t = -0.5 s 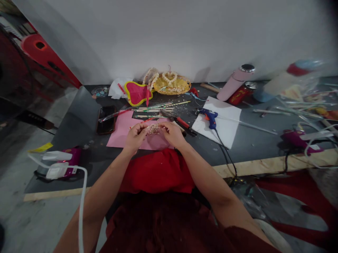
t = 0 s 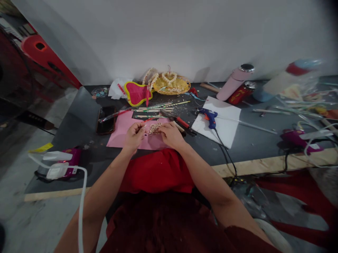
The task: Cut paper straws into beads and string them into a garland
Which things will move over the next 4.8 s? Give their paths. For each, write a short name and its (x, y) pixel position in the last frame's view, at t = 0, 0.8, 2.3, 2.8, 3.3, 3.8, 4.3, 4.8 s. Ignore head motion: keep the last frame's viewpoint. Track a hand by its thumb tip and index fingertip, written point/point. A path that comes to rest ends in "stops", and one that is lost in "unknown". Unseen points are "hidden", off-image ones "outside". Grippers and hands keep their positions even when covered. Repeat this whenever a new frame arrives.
small piece of strung straw beads: (144, 127) (145, 127) (146, 127) (146, 127) (147, 127) (150, 128) (152, 128) (153, 127)
left hand: (147, 127)/(145, 126) (147, 128)/(146, 127) (149, 129)/(148, 128) (149, 129)/(148, 128) (149, 128)/(147, 127) (151, 129)/(150, 129) (154, 129)/(152, 133) (154, 129)/(153, 133)
right hand: (162, 132)/(157, 132) (162, 129)/(159, 129) (162, 132)/(158, 130) (162, 128)/(158, 128) (154, 133)/(152, 132) (155, 129)/(153, 129) stops

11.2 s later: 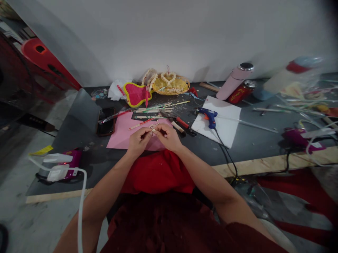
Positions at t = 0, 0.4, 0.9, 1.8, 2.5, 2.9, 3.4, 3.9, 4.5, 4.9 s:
red and black handled shears: (175, 120) (175, 120) (175, 120) (168, 120) (158, 124) (157, 126) (156, 127) (156, 128) stops
small piece of strung straw beads: (153, 130) (145, 125) (145, 125) (141, 122) (138, 123) (140, 126) stops
left hand: (152, 133)/(154, 131) (146, 127)/(148, 126) (146, 127)/(147, 126) (141, 124)/(142, 124) (139, 123)/(140, 124) (142, 125)/(143, 127) (142, 126)/(143, 129) (142, 127)/(143, 130) (142, 127)/(145, 129) (142, 128)/(144, 134)
right hand: (155, 132)/(155, 132) (163, 127)/(158, 127) (172, 125)/(176, 122) (168, 131)/(161, 120) (165, 134)/(159, 127) (163, 135)/(158, 129) (162, 135)/(158, 129) (161, 134)/(157, 122) stops

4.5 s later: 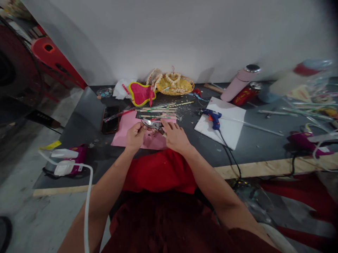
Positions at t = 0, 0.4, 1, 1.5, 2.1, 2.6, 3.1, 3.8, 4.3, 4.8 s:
red and black handled shears: (161, 127) (161, 129) (161, 129) (161, 127) (161, 128) (162, 127) (175, 119) (180, 120) stops
small piece of strung straw beads: (145, 126) (144, 126) (145, 127) (145, 126) (145, 126) (146, 125) (141, 120) (157, 132) stops
left hand: (147, 126)/(149, 128) (147, 127)/(148, 132) (149, 128)/(147, 131) (148, 127)/(150, 128) (147, 128)/(150, 132) (148, 128)/(150, 131) (142, 121)/(144, 122) (157, 133)/(158, 133) stops
right hand: (166, 134)/(162, 120) (166, 135)/(160, 120) (166, 134)/(159, 122) (167, 134)/(161, 120) (166, 134)/(160, 122) (169, 135)/(161, 120) (173, 127)/(176, 112) (159, 131)/(157, 132) (161, 130)/(159, 133) (162, 130)/(161, 132)

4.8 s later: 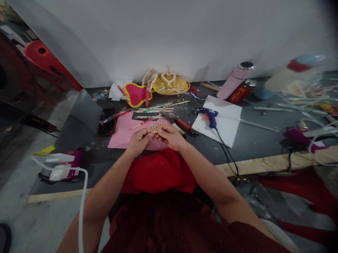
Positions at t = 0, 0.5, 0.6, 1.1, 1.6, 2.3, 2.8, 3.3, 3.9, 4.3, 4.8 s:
small piece of strung straw beads: (155, 133) (154, 130) (153, 130) (151, 130) (151, 131) (153, 130) (145, 127) (153, 131) stops
left hand: (154, 133)/(155, 136) (152, 131)/(153, 135) (152, 130)/(153, 135) (150, 128)/(151, 132) (154, 131)/(150, 133) (155, 133)/(154, 136) (147, 127)/(146, 131) (153, 131)/(153, 134) (154, 132)/(154, 135) (154, 133)/(155, 135) (152, 131)/(152, 134)
right hand: (157, 130)/(157, 133) (158, 130)/(157, 133) (158, 130)/(157, 132) (156, 133)/(156, 136) (159, 127)/(159, 127) (156, 130)/(155, 129) (154, 137)/(155, 141) (155, 134)/(153, 133) (155, 132)/(154, 133) (155, 133)/(155, 133) (155, 132)/(153, 129)

